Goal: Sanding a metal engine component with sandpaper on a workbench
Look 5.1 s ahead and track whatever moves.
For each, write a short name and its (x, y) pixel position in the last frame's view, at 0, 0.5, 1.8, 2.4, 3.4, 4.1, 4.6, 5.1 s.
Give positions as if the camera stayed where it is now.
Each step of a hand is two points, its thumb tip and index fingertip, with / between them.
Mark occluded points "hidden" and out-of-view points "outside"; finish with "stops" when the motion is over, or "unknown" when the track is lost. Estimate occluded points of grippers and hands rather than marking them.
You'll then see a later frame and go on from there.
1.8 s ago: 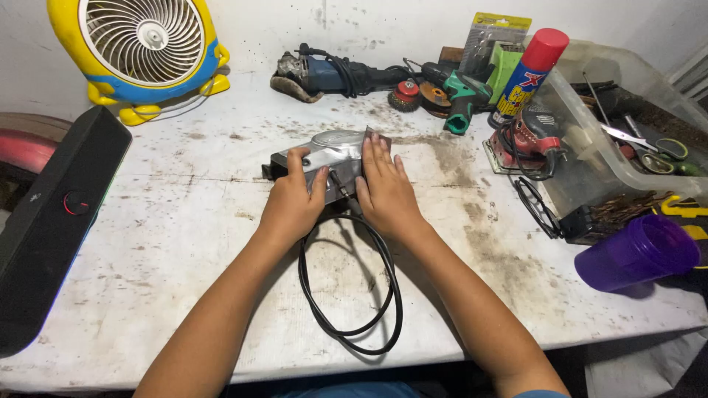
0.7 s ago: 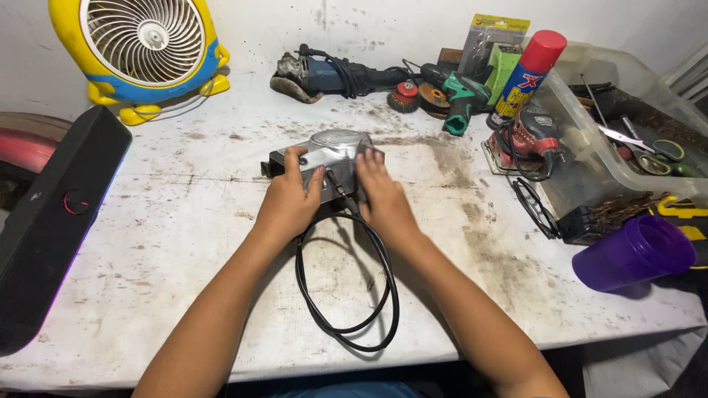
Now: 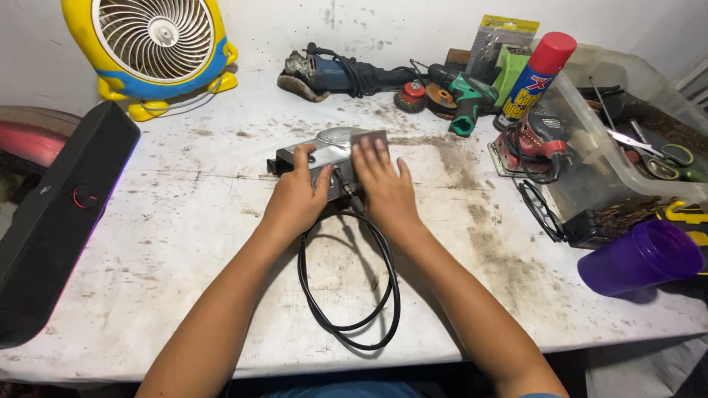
right hand: (372, 190)/(354, 148) (377, 199)/(358, 153) (360, 194)/(351, 152) (373, 195)/(361, 149) (382, 192)/(368, 146) (381, 187)/(370, 142) (362, 196)/(353, 153) (372, 195)/(361, 149)

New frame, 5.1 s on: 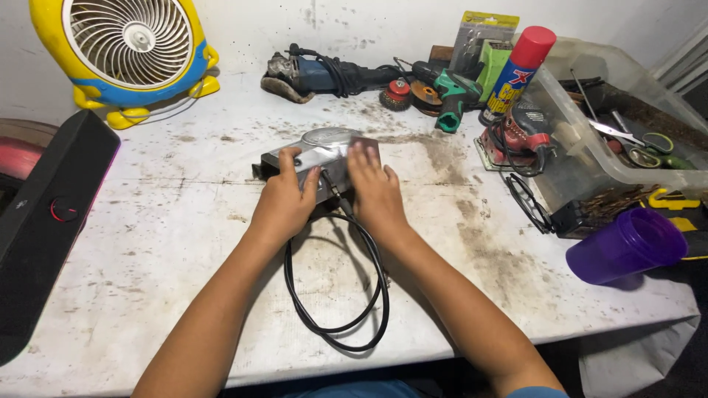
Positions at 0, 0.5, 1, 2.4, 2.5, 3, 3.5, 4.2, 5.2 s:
folded maroon sandpaper: (364, 149) (378, 142) (392, 139) (362, 169) stops
left hand: (316, 170)/(301, 155) (319, 171)/(304, 155) (313, 166)/(298, 150) (312, 175)/(295, 146) (307, 172)/(295, 147) (302, 165)/(295, 145) (316, 176)/(307, 154) (321, 174)/(308, 153) (330, 180)/(317, 157)
right hand: (362, 196)/(348, 150) (375, 181)/(366, 141) (401, 169)/(391, 130) (360, 193)/(362, 176) (364, 194)/(355, 155) (358, 206)/(339, 163) (364, 197)/(341, 161) (359, 204)/(338, 164) (362, 201)/(339, 169)

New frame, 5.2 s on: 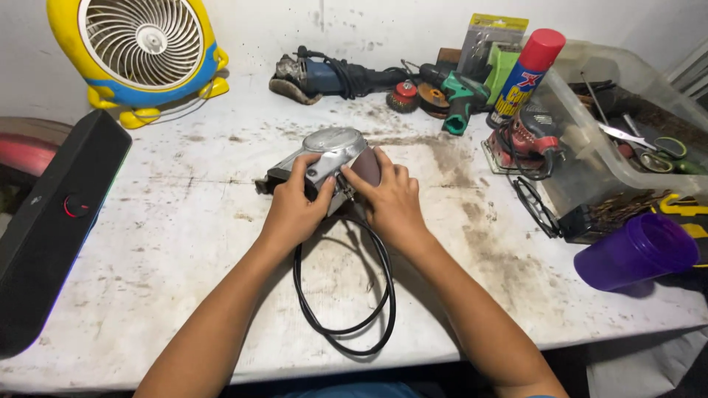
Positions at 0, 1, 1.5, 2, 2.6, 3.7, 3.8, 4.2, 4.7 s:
left hand: (334, 181)/(321, 157) (334, 179)/(322, 160) (337, 182)/(324, 160) (333, 178)/(322, 158) (289, 157)/(282, 139) (329, 181)/(322, 156) stops

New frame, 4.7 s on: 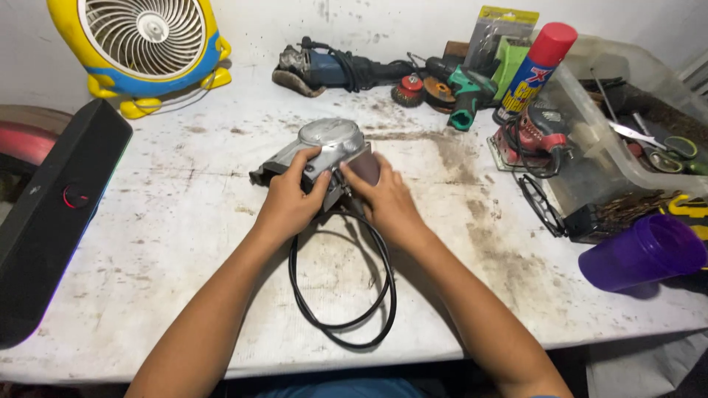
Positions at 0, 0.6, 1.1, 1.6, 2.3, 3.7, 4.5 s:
silver metal engine cover with black cable: (319, 158) (317, 157) (319, 155) (317, 157) (318, 157) (303, 157) (319, 162)
left hand: (328, 176)/(322, 150) (329, 177)/(324, 150) (331, 176)/(326, 148) (328, 178)/(324, 151) (330, 179)/(324, 153) (274, 141)/(268, 119) (305, 159)/(307, 143)
right hand: (364, 202)/(341, 165) (372, 194)/(348, 160) (374, 194)/(348, 161) (367, 199)/(340, 163) (372, 192)/(343, 164) (367, 200)/(344, 165) (354, 219)/(332, 163)

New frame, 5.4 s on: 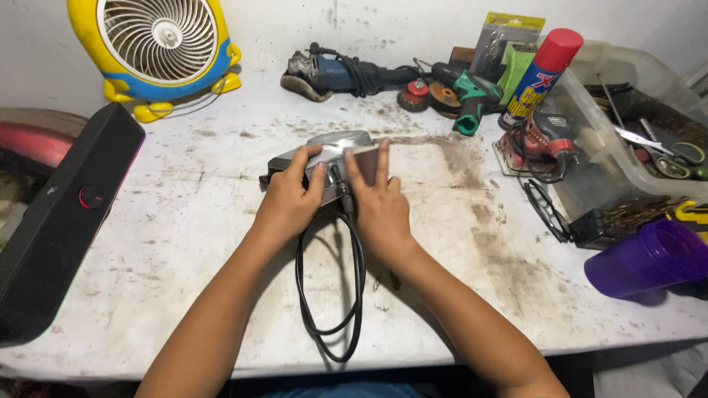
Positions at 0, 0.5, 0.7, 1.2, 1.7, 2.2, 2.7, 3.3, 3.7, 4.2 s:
folded maroon sandpaper: (366, 164) (361, 179) (372, 163) (374, 161) (369, 175) (384, 161) (370, 178) (382, 169) (383, 173) (378, 173)
right hand: (371, 204)/(348, 151) (350, 214)/(349, 165) (370, 205)/(356, 152) (372, 208)/(354, 151) (349, 222)/(356, 165) (378, 198)/(374, 146) (357, 217)/(358, 165) (371, 209)/(365, 163) stops

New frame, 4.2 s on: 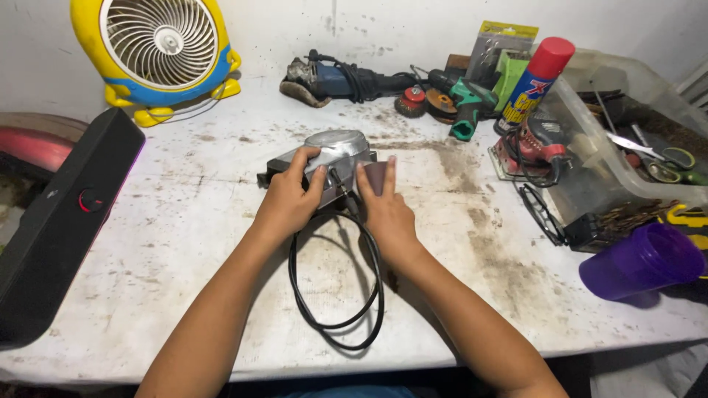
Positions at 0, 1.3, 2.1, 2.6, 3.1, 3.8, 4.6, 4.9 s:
silver metal engine cover with black cable: (326, 166) (325, 167) (305, 159) (315, 155) (311, 155) (305, 153) (308, 161) (314, 164)
folded maroon sandpaper: (375, 177) (382, 168) (376, 172) (377, 172) (375, 169) (358, 164) (342, 147) (360, 158)
left hand: (321, 169)/(321, 152) (323, 175)/(324, 156) (268, 145)/(266, 126) (297, 165)/(287, 117) (277, 145)/(272, 114) (273, 140)/(268, 112) (283, 146)/(286, 126) (288, 144)/(287, 124)
right hand: (371, 215)/(362, 166) (375, 209)/(366, 156) (371, 203)/(363, 161) (369, 202)/(362, 158) (364, 202)/(357, 159) (371, 197)/(337, 161) (329, 183)/(322, 154) (356, 194)/(343, 170)

